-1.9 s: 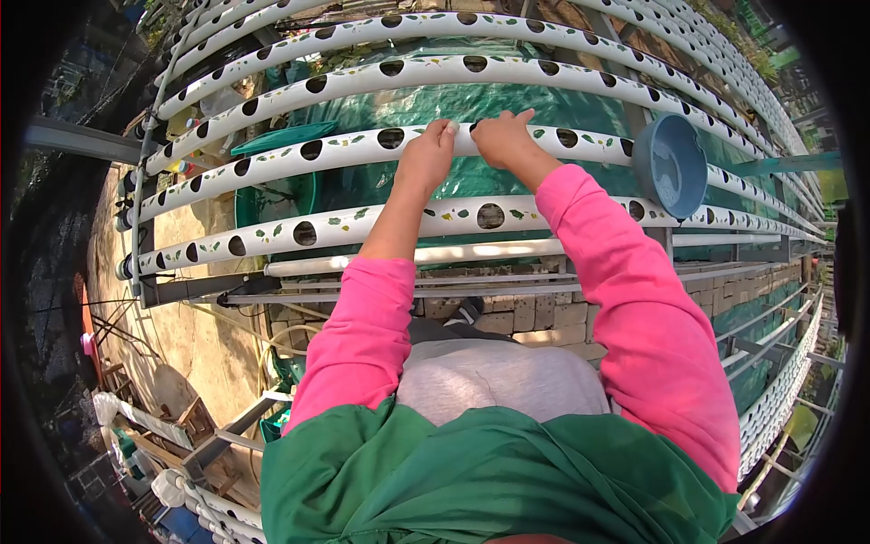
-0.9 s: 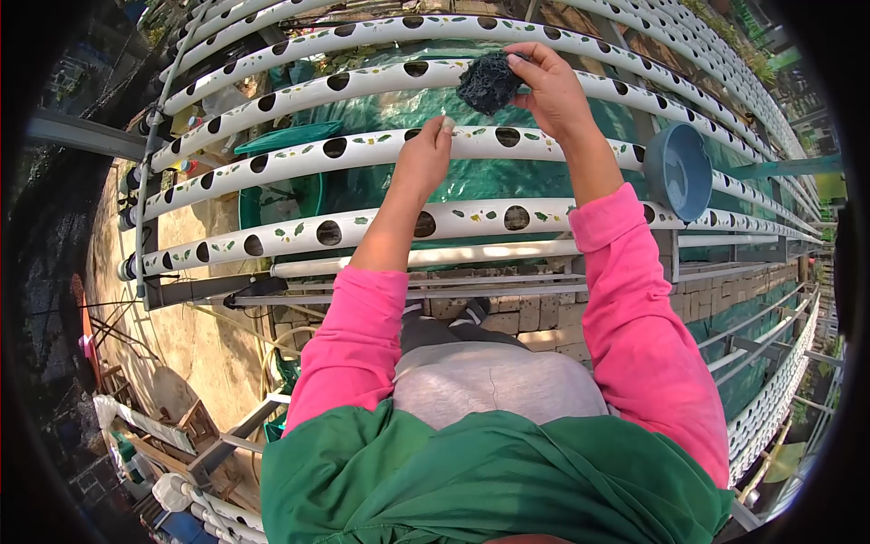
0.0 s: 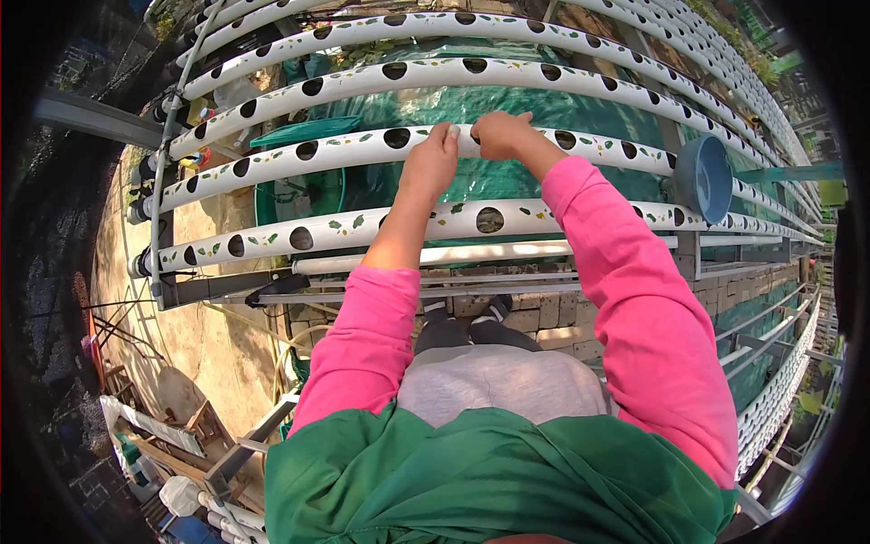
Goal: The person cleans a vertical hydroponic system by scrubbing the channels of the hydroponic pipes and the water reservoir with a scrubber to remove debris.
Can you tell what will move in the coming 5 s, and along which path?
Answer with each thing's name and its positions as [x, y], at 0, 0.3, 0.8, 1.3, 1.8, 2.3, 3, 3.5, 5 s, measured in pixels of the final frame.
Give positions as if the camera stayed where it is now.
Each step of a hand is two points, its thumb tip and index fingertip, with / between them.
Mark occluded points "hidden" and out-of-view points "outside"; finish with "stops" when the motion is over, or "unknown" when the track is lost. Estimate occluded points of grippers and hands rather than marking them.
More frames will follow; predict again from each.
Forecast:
dark mesh scrubber: [476, 133] [479, 133] [485, 133] [471, 86] [392, 135] [393, 131] [318, 106] [309, 156] [304, 154]
translucent yellowish water hose: [453, 132] [453, 132] [451, 133] [376, 139] [377, 139] [376, 139] [309, 148] [291, 159] [291, 160]
left hand: [454, 133]/[446, 128] [453, 133]/[448, 127] [452, 133]/[447, 127] [376, 140]/[373, 129] [378, 145]/[374, 135] [375, 147]/[373, 134] [303, 150]/[304, 146] [288, 160]/[287, 151] [290, 160]/[286, 151]
right hand: [496, 149]/[479, 144] [495, 153]/[482, 148] [487, 134]/[486, 126] [486, 71]/[486, 63] [416, 152]/[408, 147] [414, 153]/[404, 152] [318, 91]/[328, 80] [325, 160]/[317, 159] [321, 159]/[311, 157]

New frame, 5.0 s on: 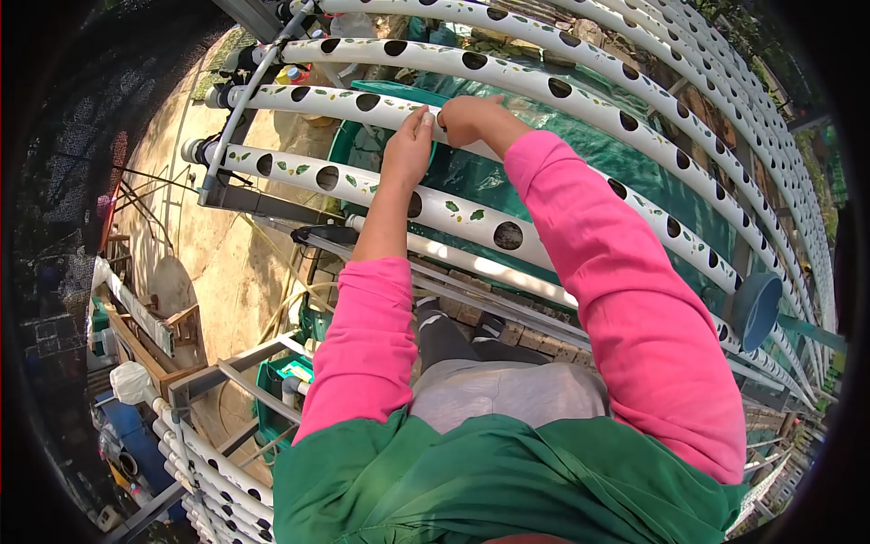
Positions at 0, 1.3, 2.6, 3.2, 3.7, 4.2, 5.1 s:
dark mesh scrubber: [442, 121] [370, 106] [305, 101] [308, 98] [271, 78] [311, 77] [369, 91]
translucent yellowish water hose: [427, 120] [354, 104] [287, 105] [286, 106] [278, 106] [280, 107] [335, 106]
left hand: [428, 120]/[423, 109] [349, 106]/[353, 93] [281, 108]/[285, 102] [281, 106]/[287, 100] [274, 107]/[274, 104] [276, 109]/[274, 103] [329, 108]/[336, 95]
right hand: [460, 135]/[445, 127] [387, 119]/[381, 116] [308, 109]/[308, 103] [307, 112]/[309, 103] [268, 82]/[265, 72] [305, 77]/[318, 76] [352, 114]/[358, 89]

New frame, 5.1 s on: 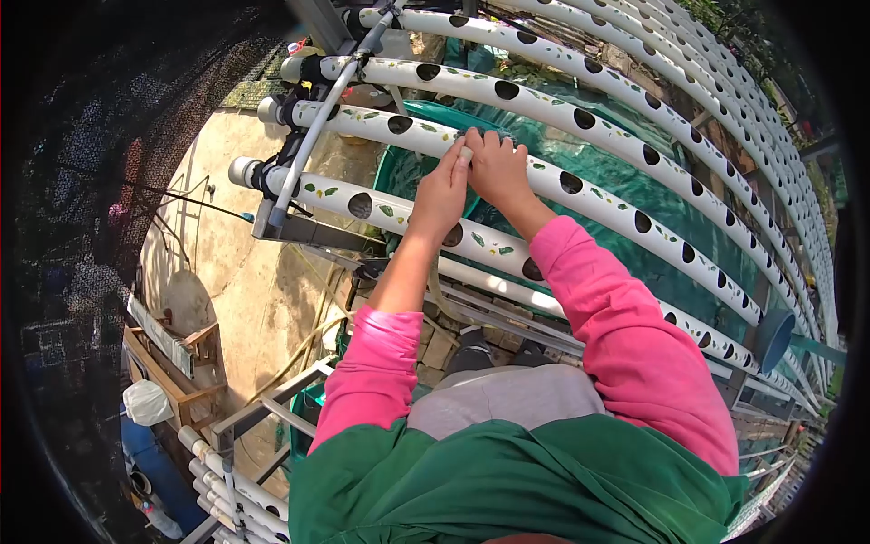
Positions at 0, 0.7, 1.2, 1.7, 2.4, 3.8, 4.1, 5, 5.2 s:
dark mesh scrubber: [487, 137] [549, 155] [613, 201] [657, 231] [686, 234] [726, 251] [707, 236] [629, 185] [601, 179]
translucent yellowish water hose: [465, 155] [562, 176] [633, 197] [693, 243] [710, 247] [742, 267] [712, 258] [637, 210] [618, 203]
left hand: [463, 158]/[462, 140] [566, 183]/[557, 165] [636, 203]/[625, 180] [702, 249]/[685, 231] [720, 255]/[704, 233] [749, 274]/[737, 255] [719, 264]/[707, 246] [651, 217]/[627, 197] [629, 210]/[607, 190]
right hand: [465, 160]/[475, 134] [543, 160]/[553, 154] [627, 158]/[607, 171] [671, 204]/[662, 206] [696, 200]/[684, 208] [722, 244]/[724, 235] [668, 229]/[669, 224] [624, 194]/[627, 192] [598, 182]/[604, 180]

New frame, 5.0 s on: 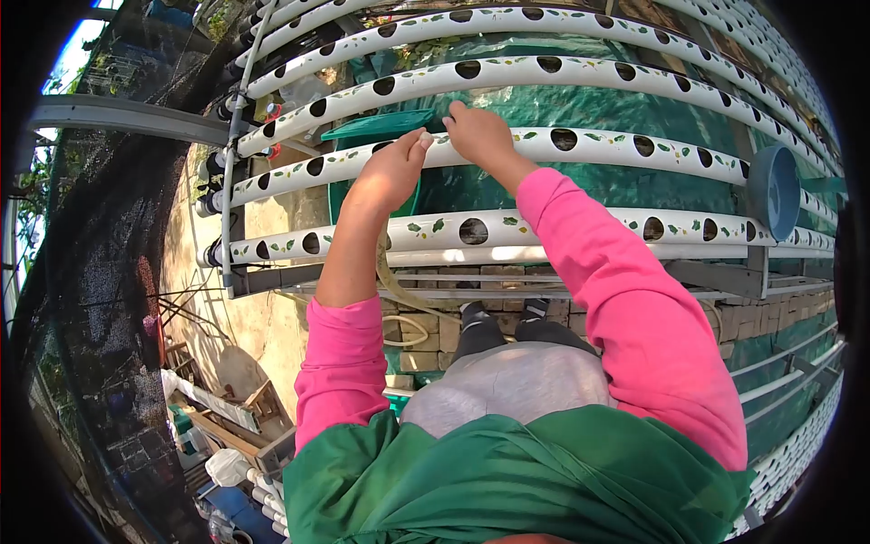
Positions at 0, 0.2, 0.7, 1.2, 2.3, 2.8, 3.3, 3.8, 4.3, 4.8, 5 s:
dark mesh scrubber: [447, 114] [410, 129] [371, 144] hidden [334, 159] [233, 174] [236, 176] [339, 148] [363, 144] [539, 123] [546, 121]
translucent yellowish water hose: [424, 140] [401, 147] [345, 165] [322, 181] [265, 204] [234, 203] [234, 205] [237, 204] [322, 173] [451, 141] [505, 121]
left hand: [429, 138]/[418, 133] [401, 148]/[395, 141] [339, 165]/[345, 162] [318, 183]/[322, 173] [261, 205]/[271, 215] [230, 205]/[243, 206] [233, 212]/[243, 211] [235, 207]/[246, 208] [315, 178]/[326, 177] [444, 147]/[447, 150] [501, 128]/[499, 127]
right hand: [443, 126]/[454, 120] [407, 133]/[416, 127] [365, 163]/[371, 149] [338, 166]/[341, 159] [301, 167]/[325, 163] [241, 198]/[238, 189] [233, 183]/[242, 175] [324, 169]/[340, 168] [332, 147]/[355, 151] [528, 133]/[537, 134] [478, 132]/[495, 131]

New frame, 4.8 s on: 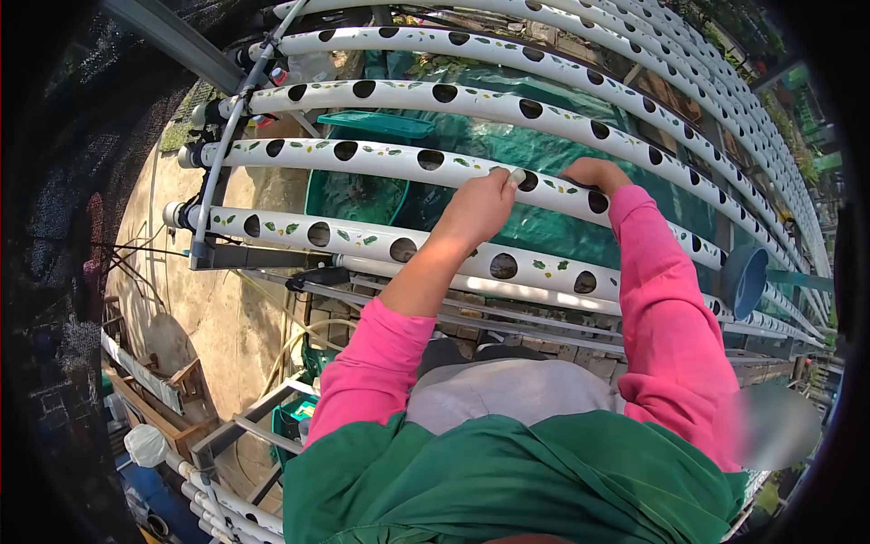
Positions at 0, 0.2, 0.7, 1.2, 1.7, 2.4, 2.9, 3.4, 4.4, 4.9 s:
dark mesh scrubber: [571, 178] [578, 178] [598, 179] [619, 180] hidden hidden hidden [712, 247] [744, 281] [704, 306]
translucent yellowish water hose: [517, 177] [571, 176] [629, 192] [639, 204] [651, 213] [689, 245] [709, 252] [711, 251] [719, 274] [696, 293]
left hand: [512, 181]/[505, 182] [569, 182]/[560, 178] [634, 195]/[612, 192] [640, 207]/[620, 208] [655, 217]/[636, 212] [694, 250]/[679, 238] [712, 257]/[699, 248] [714, 254]/[700, 248] [723, 275]/[710, 271] [699, 295]/[688, 289]
right hand: [560, 184]/[563, 187] [523, 171]/[533, 174] [576, 184]/[578, 180] [617, 191]/[621, 186] [626, 219]/[629, 203] [666, 238]/[668, 225] [691, 242]/[694, 236] [728, 238]/[721, 241] [752, 268]/[747, 271] [697, 294]/[703, 296]

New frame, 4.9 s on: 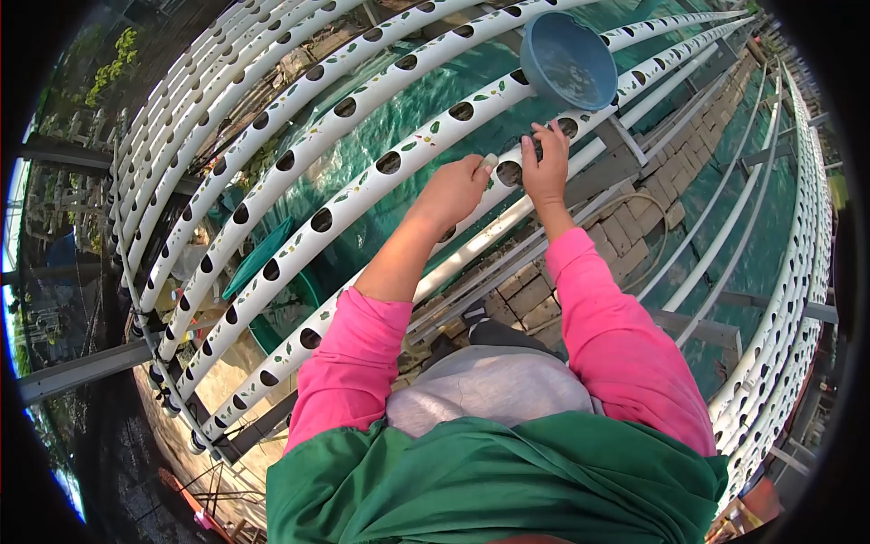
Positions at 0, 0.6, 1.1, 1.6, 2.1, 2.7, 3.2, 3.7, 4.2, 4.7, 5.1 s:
dark mesh scrubber: [538, 147] [508, 192] [506, 171] [494, 168] [511, 182] [506, 167] [498, 174] [487, 182] [448, 211] [448, 215] [439, 220]
translucent yellowish water hose: [489, 163] [470, 203] [462, 210] [457, 207] [455, 205] [454, 204] [454, 202] [447, 199] [405, 225] [406, 228] [406, 220]
left hand: [487, 166]/[482, 167] [470, 211]/[465, 195] [457, 220]/[455, 201] [456, 215]/[458, 202] [453, 211]/[455, 202] [453, 211]/[453, 201] [455, 208]/[454, 197] [447, 207]/[446, 196] [405, 234]/[407, 221] [406, 233]/[406, 219] [404, 228]/[398, 212]
right hand: [516, 147]/[526, 141] [523, 178]/[510, 167] [490, 174]/[504, 163] [491, 166]/[503, 165] [511, 188]/[500, 171] [518, 193]/[507, 179] [520, 187]/[515, 182] [498, 187]/[486, 170] [452, 244]/[447, 240] [454, 254]/[444, 241] [448, 248]/[442, 246]

